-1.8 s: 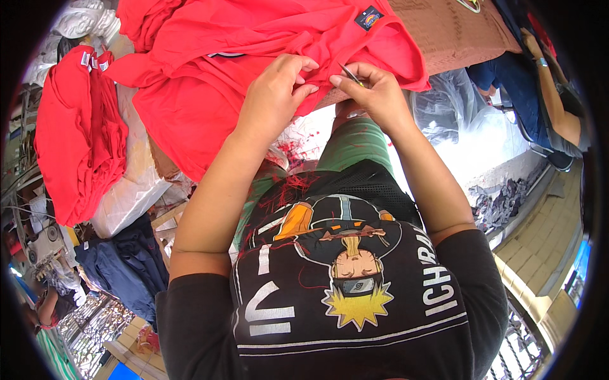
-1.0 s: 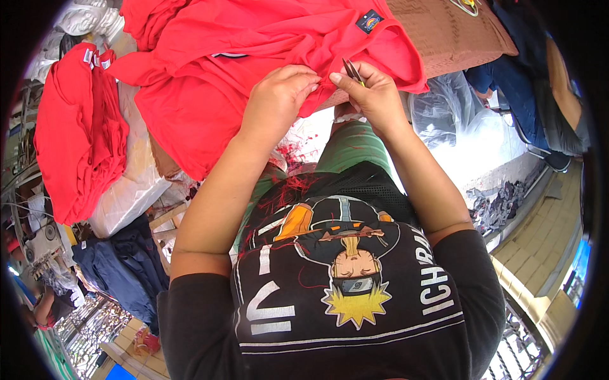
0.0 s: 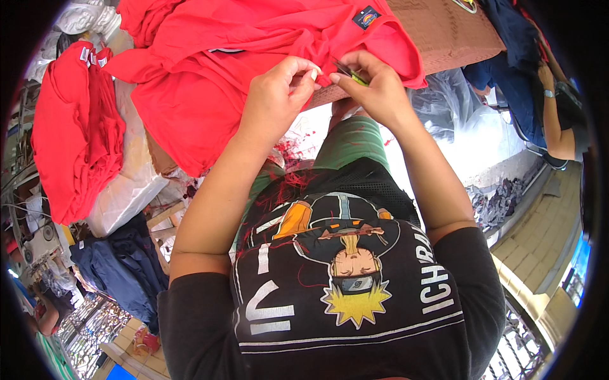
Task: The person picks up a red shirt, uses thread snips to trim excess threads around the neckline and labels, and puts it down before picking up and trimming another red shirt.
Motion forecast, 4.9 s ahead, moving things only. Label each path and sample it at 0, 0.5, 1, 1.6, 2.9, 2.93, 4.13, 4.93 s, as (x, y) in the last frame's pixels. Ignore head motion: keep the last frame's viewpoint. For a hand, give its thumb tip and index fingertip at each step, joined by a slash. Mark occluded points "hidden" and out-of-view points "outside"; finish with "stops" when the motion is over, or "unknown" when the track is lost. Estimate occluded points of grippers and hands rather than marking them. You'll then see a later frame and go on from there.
red shirt: (255, 59) (257, 60) (288, 20) (255, 54) (220, 40) (220, 40) (235, 35) (210, 39)
thread snips: (354, 76) (362, 83) (368, 70) (378, 74) (365, 69) (365, 69) (360, 61) (333, 44)
left hand: (313, 75)/(313, 71) (315, 78)/(314, 73) (300, 78)/(293, 98) (258, 135)/(254, 136) (306, 56)/(304, 36) (307, 53)/(304, 35) (324, 53)/(323, 51) (273, 34)/(274, 5)
right hand: (331, 75)/(339, 68) (346, 84)/(349, 78) (363, 76)/(367, 62) (365, 83)/(359, 63) (334, 70)/(330, 57) (334, 70)/(329, 58) (344, 71)/(349, 53) (312, 44)/(314, 19)

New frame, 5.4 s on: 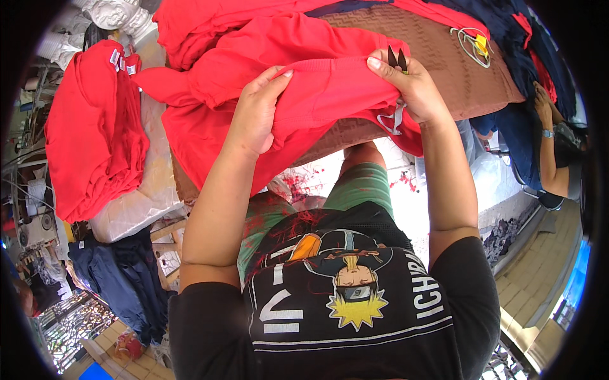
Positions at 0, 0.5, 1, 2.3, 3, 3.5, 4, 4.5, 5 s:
red shirt: (266, 62) (270, 66) (264, 77) (267, 80) (260, 94) (282, 82) (309, 85) (311, 85) (316, 89)
thread snips: (399, 63) (411, 67) (409, 82) (395, 113) (501, 67) (411, 70) (380, 146) (380, 127) (392, 149)
left hand: (285, 71)/(298, 66) (335, 89)/(338, 82) (345, 112)/(347, 100) (347, 123)/(351, 109) (356, 197)/(364, 183) (240, 70)/(239, 57) (316, 121)/(321, 106) (343, 135)/(341, 104) (350, 136)/(358, 126)
right hand: (368, 59)/(363, 58) (379, 73)/(376, 75) (362, 90)/(355, 81) (381, 131)/(381, 113) (487, 61)/(487, 53) (377, 65)/(375, 51) (357, 147)/(362, 134) (358, 125)/(357, 122) (368, 139)/(368, 128)

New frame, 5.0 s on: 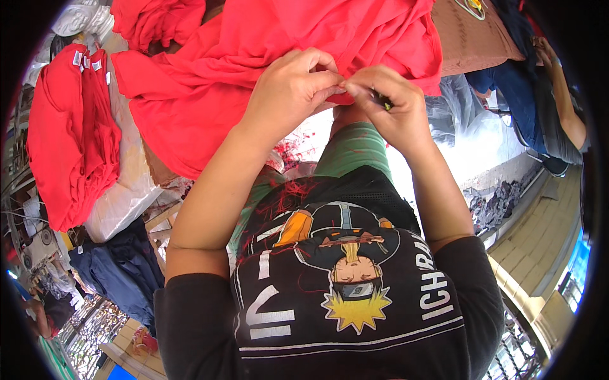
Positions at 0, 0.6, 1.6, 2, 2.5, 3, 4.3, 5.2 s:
red shirt: (281, 40) (275, 61) (274, 52) (274, 53) (276, 61) (275, 56) (266, 62) (271, 61)
thread snips: (381, 100) (382, 89) (362, 105) (355, 93) (370, 98) (360, 106) (348, 95) (354, 121)
left hand: (330, 89)/(337, 77) (249, 167)/(243, 150) (318, 84)/(319, 84) (320, 84)/(321, 83) (270, 136)/(261, 117) (315, 96)/(313, 88) (317, 88)/(309, 86) (305, 98)/(302, 89)
right hand: (351, 90)/(349, 77) (357, 84)/(352, 72) (342, 108)/(346, 96) (344, 102)/(350, 86) (353, 106)/(358, 88) (339, 113)/(340, 100) (347, 99)/(345, 85) (349, 117)/(348, 101)

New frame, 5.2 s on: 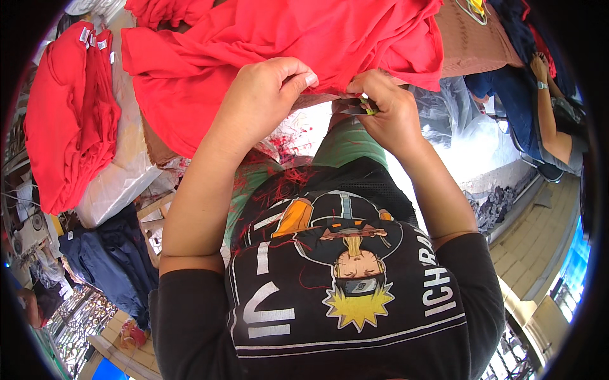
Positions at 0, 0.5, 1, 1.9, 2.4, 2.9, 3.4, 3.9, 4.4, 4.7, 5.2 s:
thread snips: (358, 107) (357, 111) (359, 111) (361, 117) (362, 118) (363, 119) (358, 125) stops
left hand: (311, 81)/(308, 73) (310, 81)/(307, 79) (281, 132)/(276, 139) (318, 102)/(316, 95) (270, 108)/(255, 153) (320, 107)/(321, 94) (318, 92)/(317, 92) (318, 100)/(322, 92) (324, 99)/(322, 93) (297, 102)/(295, 86) (318, 105)/(320, 95)
right hand: (353, 104)/(353, 87) (359, 107)/(352, 95) (361, 109)/(358, 96) (360, 113)/(355, 100) (365, 113)/(360, 102) stops

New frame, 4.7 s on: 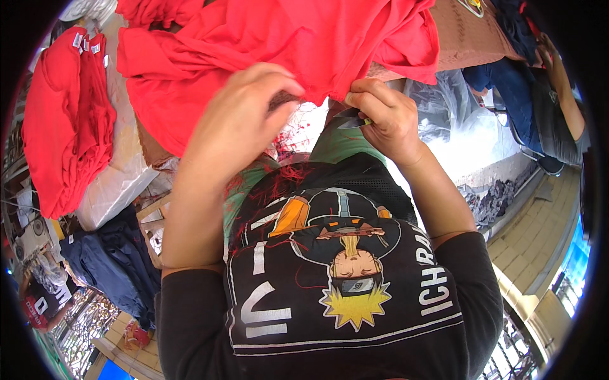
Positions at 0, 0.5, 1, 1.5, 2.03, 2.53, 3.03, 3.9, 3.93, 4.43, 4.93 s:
red shirt: (278, 44) (274, 44) (271, 44) (271, 44) (274, 47) (273, 44) (270, 49) (253, 56) (253, 57) (244, 52) (245, 61)
thread snips: (356, 118) (353, 118) (372, 100) (358, 84) (372, 80) (369, 77) (349, 99) (356, 84) (357, 85) (390, 211) (374, 140)
left hand: (288, 99)/(285, 82) (310, 100)/(311, 90) (320, 87)/(321, 82) (323, 84)/(322, 80) (289, 143)/(271, 142) (313, 96)/(311, 86) (306, 113)/(306, 103) (289, 115)/(281, 102) (292, 116)/(284, 106) (253, 79)/(244, 72) (269, 201)/(271, 186)
right hand: (359, 110)/(350, 99) (359, 110)/(349, 99) (353, 108)/(358, 87) (355, 91)/(361, 80) (369, 90)/(375, 75) (360, 85)/(367, 74) (349, 105)/(356, 91) (351, 94)/(351, 73) (349, 95)/(350, 75) (378, 263)/(344, 228) (459, 376)/outside

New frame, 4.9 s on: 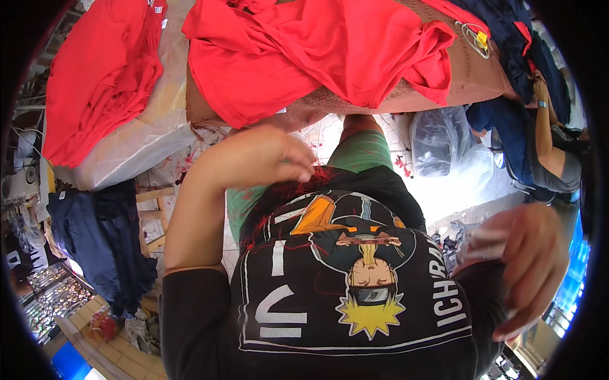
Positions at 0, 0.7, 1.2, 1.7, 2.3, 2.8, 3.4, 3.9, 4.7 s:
red shirt: (309, 49) (317, 58) (322, 58) (323, 54) (320, 55) (322, 53) (321, 45) (322, 42) (322, 40)
thread snips: (404, 120) (384, 95) (381, 114) (386, 95) (384, 95) (387, 90) (381, 84) (367, 81) (382, 67)
left hand: (306, 172)/(307, 162) (329, 124)/(323, 126) (340, 118)/(350, 101) (348, 101)/(356, 88) (333, 102)/(334, 109) (341, 98)/(350, 84) (339, 62)/(338, 74) (347, 72)/(346, 72) (339, 56)/(341, 62)
right hand: (506, 316)/(505, 331) (374, 95)/(365, 85) (368, 116)/(368, 107) (371, 95)/(370, 94) (369, 93)/(370, 93) (370, 87)/(369, 85) (368, 84)/(371, 79) (353, 83)/(357, 75) (380, 74)/(384, 63)

